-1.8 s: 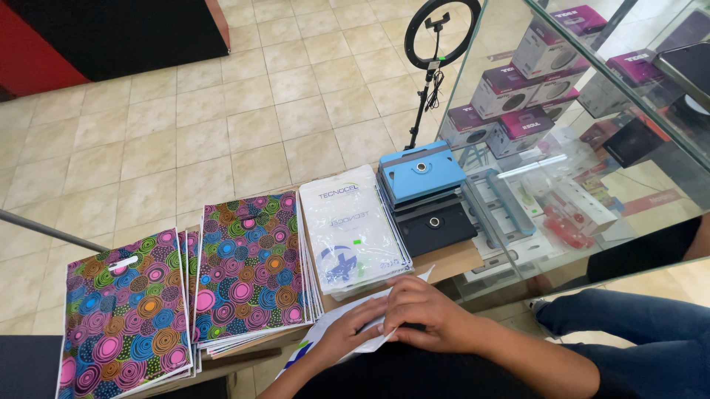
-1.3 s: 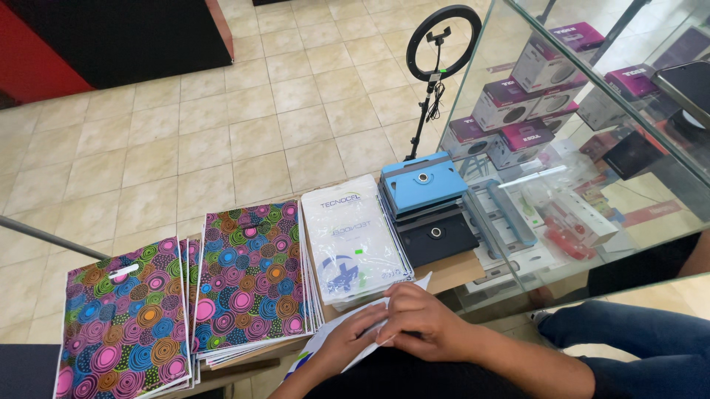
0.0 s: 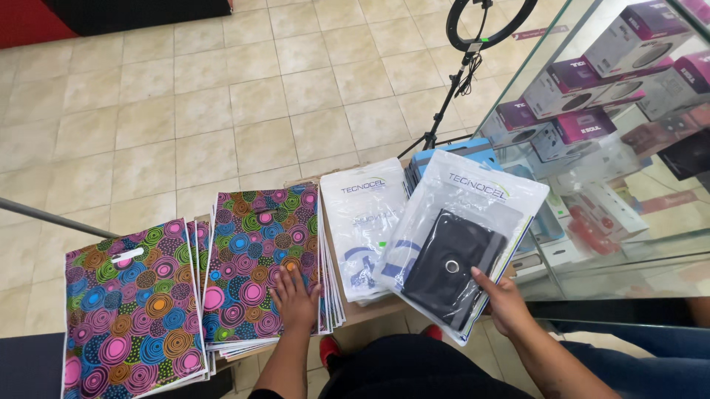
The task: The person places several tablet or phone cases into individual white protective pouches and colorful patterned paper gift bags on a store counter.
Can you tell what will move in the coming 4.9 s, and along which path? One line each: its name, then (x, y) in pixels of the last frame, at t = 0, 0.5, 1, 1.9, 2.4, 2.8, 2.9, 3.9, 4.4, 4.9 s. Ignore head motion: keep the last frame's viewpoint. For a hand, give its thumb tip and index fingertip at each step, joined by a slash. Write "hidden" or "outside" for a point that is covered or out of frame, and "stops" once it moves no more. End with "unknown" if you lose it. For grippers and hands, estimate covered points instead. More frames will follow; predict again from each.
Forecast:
white Tecnocel pouch with black tablet case: (460, 242) (454, 256) (451, 249) (499, 229) (497, 216) (483, 212) (478, 210) (429, 173) (398, 172) hidden
colorful patterned gift bag: (262, 263) (303, 235) (324, 254) (323, 258) (331, 264) (343, 270) (343, 274) (395, 304) (413, 270) (383, 284)
left hand: (318, 279)/(292, 261) (314, 276)/(319, 252) (342, 275)/(341, 271) (377, 258)/(369, 265) (370, 267)/(367, 264) (390, 285)/(384, 275) (393, 286)/(386, 276) (366, 253)/(364, 264) (329, 255)/(331, 254) (193, 271)/(203, 268)
right hand: (473, 272)/(470, 273) (466, 283)/(464, 280) (449, 274)/(448, 277) (491, 267)/(491, 264) (474, 263)/(481, 255) (456, 268)/(470, 256) (450, 271)/(463, 257) (495, 262)/(481, 221) (486, 221)/(485, 218) (470, 227)/(473, 227)

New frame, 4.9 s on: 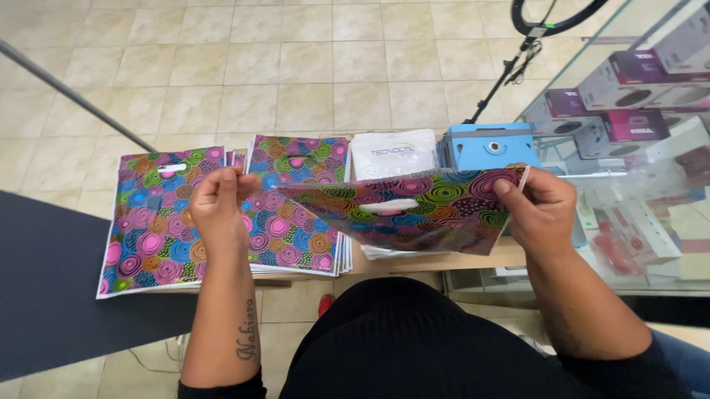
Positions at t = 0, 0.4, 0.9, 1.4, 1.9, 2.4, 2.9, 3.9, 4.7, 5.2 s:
colorful patterned gift bag: (405, 211) (382, 182) (357, 145) (179, 219) (167, 217) stops
white Tecnocel pouch: (395, 164) (395, 164) (395, 164) (395, 164) (395, 164) (395, 203) (420, 218) (466, 191) (450, 195) (476, 217)
left hand: (236, 172)/(244, 173) (352, 261)/(364, 263) (282, 240)/(276, 233) (168, 275)/(157, 278) (184, 292)/(162, 300) (335, 245)/(333, 240) (374, 174)/(374, 173) (438, 260)/(415, 237) (395, 224)/(391, 223) (427, 256)/(432, 229)
right hand: (497, 183)/(501, 183) (406, 136)/(405, 135) (443, 94)/(438, 78) (437, 223)/(432, 218) (433, 262)/(432, 232) (436, 258)/(426, 252) (436, 283)/(436, 283) (417, 239)/(425, 236) (426, 219)/(460, 189) (420, 246)/(425, 243)

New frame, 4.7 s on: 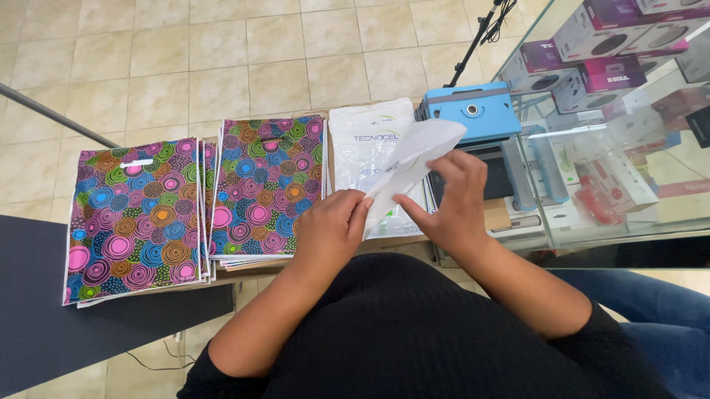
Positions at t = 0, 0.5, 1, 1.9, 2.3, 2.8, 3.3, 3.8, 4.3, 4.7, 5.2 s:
white Tecnocel pouch: (408, 170) (422, 189) (374, 225) (388, 232) (391, 230) (387, 226) (384, 227) (386, 228) (387, 231) (388, 229) (386, 221)
black tablet case: (491, 174) (491, 174) (491, 174) (465, 180) (464, 179) (466, 175) (465, 181) (466, 180) (468, 184) (469, 188) (525, 180)
left hand: (368, 202)/(365, 202) (399, 233)/(400, 205) (321, 275)/(328, 265) (334, 275)/(349, 261) (340, 268)/(351, 256) (335, 263)/(347, 254) (335, 262)/(346, 254) (335, 263)/(346, 254) (334, 266)/(345, 257) (335, 263)/(346, 254) (342, 257)/(351, 250)
right hand: (399, 194)/(430, 161) (393, 223)/(399, 219) (492, 191)/(488, 184) (483, 193)/(485, 201) (475, 186)/(478, 195) (477, 183)/(480, 190) (477, 196)/(484, 200) (473, 192)/(479, 201) (474, 202)/(479, 209) (482, 199)/(480, 204) (543, 207)/(623, 196)

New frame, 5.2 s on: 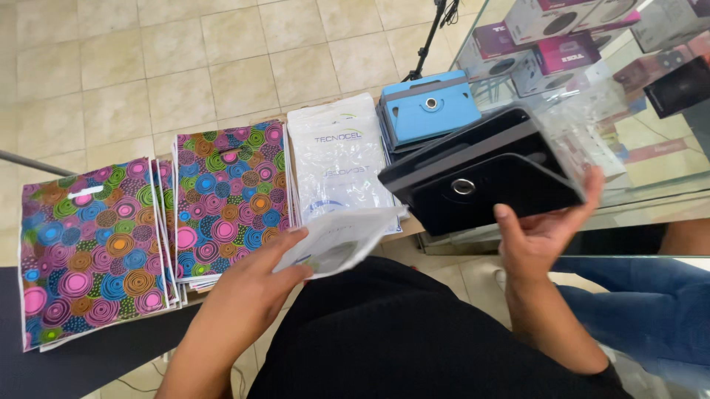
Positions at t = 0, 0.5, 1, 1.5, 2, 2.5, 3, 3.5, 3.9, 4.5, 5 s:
white Tecnocel pouch: (338, 241) (357, 265) (338, 258) (341, 248) (366, 234) (331, 265) (344, 259) (349, 272) (349, 262) (358, 260) (368, 260)
black tablet case: (483, 177) (442, 232) (337, 246) (323, 255) (322, 259) (320, 263) (319, 268) (323, 273) (330, 265) (343, 263) (354, 262)
left hand: (298, 282)/(306, 273) (308, 291)/(316, 290) (284, 287)/(302, 274) (290, 285)/(299, 271) (314, 282)/(329, 265) (299, 294)/(313, 281) (264, 289)/(287, 276) (266, 290)/(284, 277) (272, 290)/(290, 278) (288, 282)/(306, 272) (300, 283)/(317, 271)
right hand: (504, 204)/(580, 186) (499, 246)/(553, 227) (395, 249)/(388, 225) (394, 242)/(379, 236) (347, 316)/(311, 265) (331, 311)/(316, 272) (406, 247)/(396, 222) (408, 286)/(405, 265) (409, 255)/(405, 248) stops

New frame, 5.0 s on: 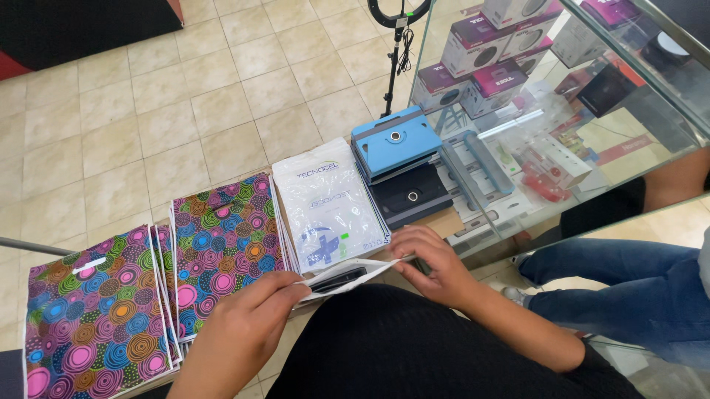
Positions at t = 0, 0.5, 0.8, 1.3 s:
white Tecnocel pouch: (351, 275) (358, 274) (362, 275) (365, 273)
black tablet case: (338, 279) (346, 277) (350, 276) (355, 274)
left hand: (290, 304)/(304, 290) (300, 301)/(317, 287) (312, 304)/(324, 285) (315, 301)/(333, 283)

